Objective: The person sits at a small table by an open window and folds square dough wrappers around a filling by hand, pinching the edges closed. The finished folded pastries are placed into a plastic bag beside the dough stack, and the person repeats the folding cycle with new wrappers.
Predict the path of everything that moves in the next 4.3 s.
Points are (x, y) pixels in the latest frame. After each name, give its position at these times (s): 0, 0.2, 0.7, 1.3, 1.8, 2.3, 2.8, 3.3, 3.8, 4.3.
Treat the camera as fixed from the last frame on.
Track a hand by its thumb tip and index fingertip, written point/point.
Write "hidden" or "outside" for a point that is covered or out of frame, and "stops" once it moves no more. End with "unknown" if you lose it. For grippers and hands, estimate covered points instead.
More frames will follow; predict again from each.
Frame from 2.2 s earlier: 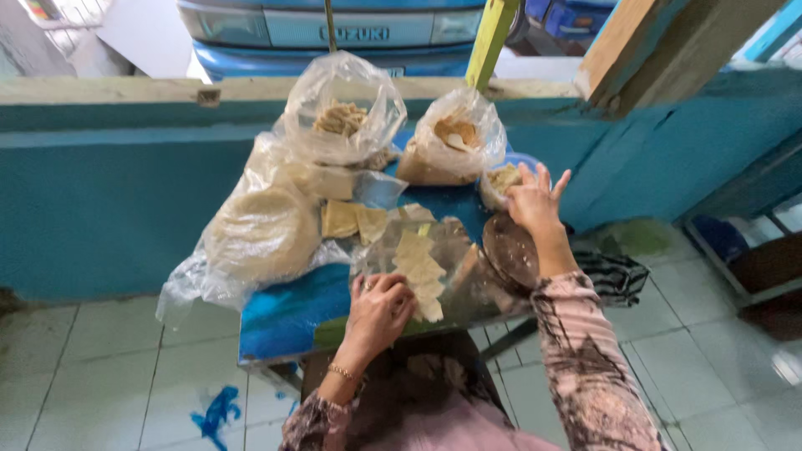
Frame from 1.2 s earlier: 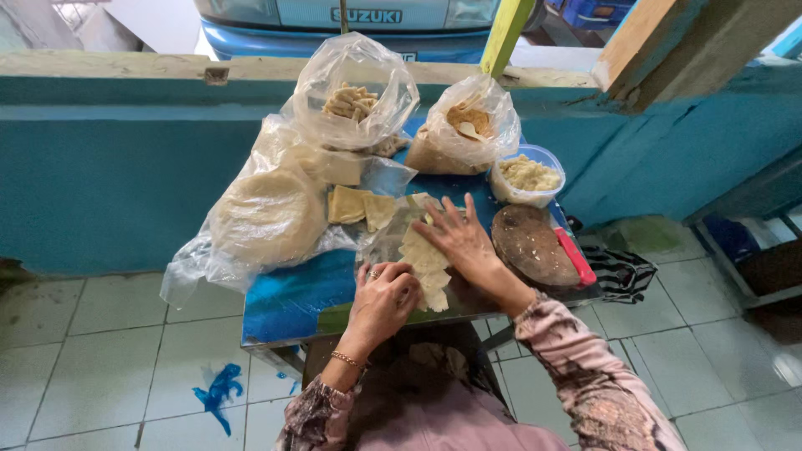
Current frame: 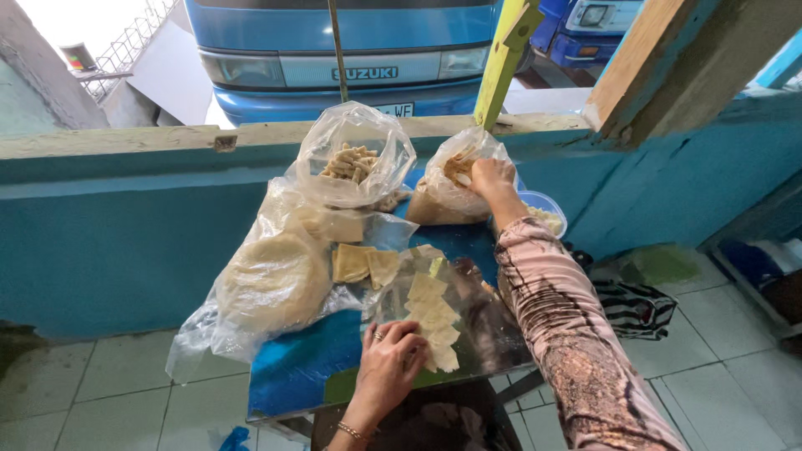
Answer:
small white plastic spoon: (464, 179) (463, 180) (461, 183) (465, 178) (469, 174) (450, 338) (449, 341) (448, 339) (474, 175) hidden
right hand: (470, 185)/(479, 173) (471, 176)/(474, 169) (469, 177)/(467, 177) (451, 175)/(445, 173) (487, 172)/(484, 173) (474, 334)/(469, 329) (470, 343)/(463, 334) (476, 335)/(470, 328) (489, 172)/(489, 173) (459, 351)/(465, 345)

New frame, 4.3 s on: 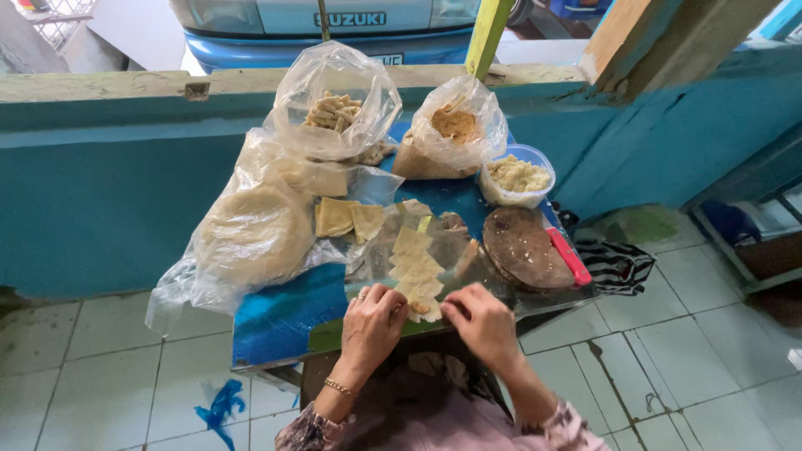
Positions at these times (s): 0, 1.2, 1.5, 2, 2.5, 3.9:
left hand: (406, 305)/(401, 306) (408, 315)/(410, 296) (412, 310)/(411, 300) (408, 315)/(410, 313) (419, 316)/(413, 316) (420, 327)/(417, 321)
right hand: (444, 305)/(450, 300) (434, 318)/(435, 300) (429, 322)/(428, 301) (427, 313)/(422, 304) (428, 317)/(428, 309) (430, 319)/(432, 317)

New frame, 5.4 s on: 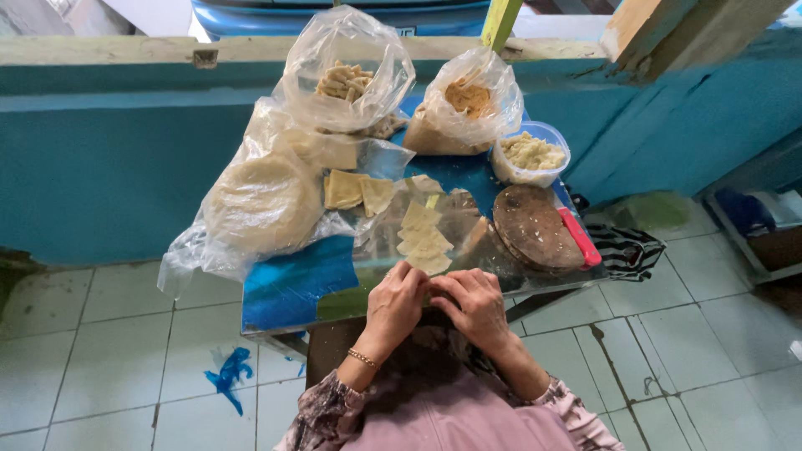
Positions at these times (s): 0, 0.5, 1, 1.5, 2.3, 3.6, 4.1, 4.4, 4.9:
thin dough wrapper: (427, 289) (403, 107) hidden hidden hidden hidden hidden hidden hidden
right hand: (434, 301)/(435, 284) (421, 128)/(403, 108) (459, 108)/(478, 112) (533, 20)/(470, 44) (604, 91)/(511, 95) (469, 123)/(460, 118) (494, 95)/(494, 95) (475, 111)/(478, 108) (498, 108)/(499, 111)

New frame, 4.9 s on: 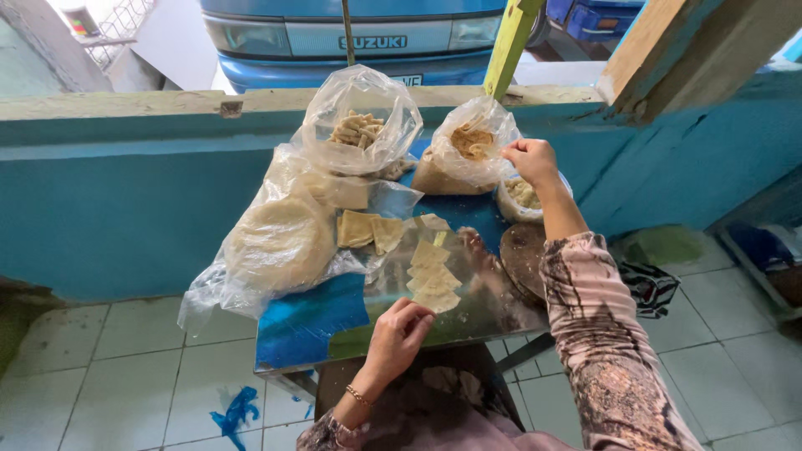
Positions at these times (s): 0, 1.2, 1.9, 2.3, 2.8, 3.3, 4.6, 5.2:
small white plastic spoon: (485, 150) (444, 287) (469, 151) (475, 154) stops
thin dough wrapper: (436, 301) (436, 301) (436, 301) (435, 303) (436, 301) (432, 298) (435, 323) (436, 321)
left hand: (431, 318)/(430, 317) (427, 312)/(431, 302) (421, 312)/(423, 295) (416, 306)/(408, 303) (428, 314)/(423, 301) (417, 308)/(423, 303) (427, 331)/(423, 330) (431, 324)/(424, 327)
right hand: (502, 149)/(503, 152) (461, 281)/(457, 275) (482, 150)/(484, 134) (451, 301)/(458, 295) (447, 306)/(450, 289) (436, 306)/(433, 296) (438, 341)/(438, 332) (440, 333)/(441, 323)

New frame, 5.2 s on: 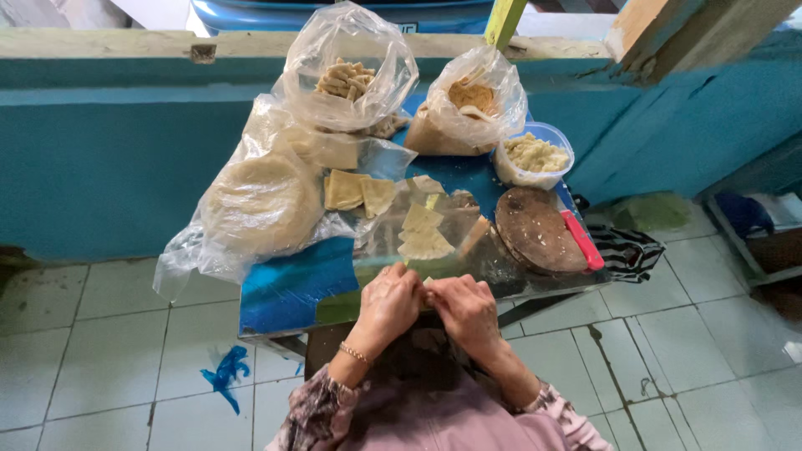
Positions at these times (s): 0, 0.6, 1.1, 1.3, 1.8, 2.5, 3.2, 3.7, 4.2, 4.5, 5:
small white plastic spoon: (472, 111) (472, 111) (472, 111) (471, 113) (468, 116) (486, 106) (437, 237) (436, 235) (459, 199) (475, 95) (470, 109)
thin dough wrapper: (427, 287) (421, 280) (402, 105) hidden hidden hidden hidden hidden hidden hidden hidden
left hand: (421, 289)/(415, 292) (410, 270)/(411, 268) (407, 274)/(408, 267) (410, 278)/(412, 270) (416, 280)/(417, 266) (412, 272)/(412, 264) (407, 250)/(418, 235) (414, 260)/(425, 244) (403, 255)/(410, 239) (398, 255)/(394, 250) (412, 251)/(405, 248)
right hand: (430, 298)/(432, 288) (421, 313)/(430, 277) (408, 112)/(406, 108) (414, 62)/(405, 52) (472, 119)/(487, 114) (507, 104)/(509, 110) (458, 231)/(458, 229) (458, 232)/(456, 229) (488, 194)/(488, 193) (497, 90)/(497, 93) (449, 256)/(454, 249)

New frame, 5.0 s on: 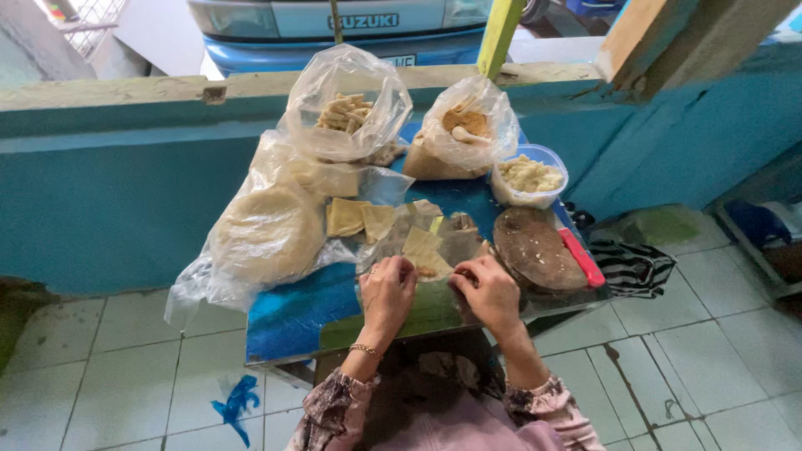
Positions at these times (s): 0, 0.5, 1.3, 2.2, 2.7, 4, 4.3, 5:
thin dough wrapper: (429, 267) (430, 266) (424, 264) (431, 300) (434, 298) (435, 297) (426, 289) hidden
left hand: (416, 274)/(409, 271) (419, 275)/(415, 271) (416, 276)/(418, 276) (424, 316)/(423, 308) (426, 305)/(423, 303) (431, 303)/(431, 299) (409, 276)/(411, 270) (421, 284)/(422, 275)
right hand: (452, 277)/(457, 270) (445, 276)/(448, 267) (431, 278)/(429, 268) (438, 316)/(442, 312) (440, 318)/(437, 307) (441, 297)/(438, 287) (434, 315)/(433, 285) (467, 135)/(476, 125)

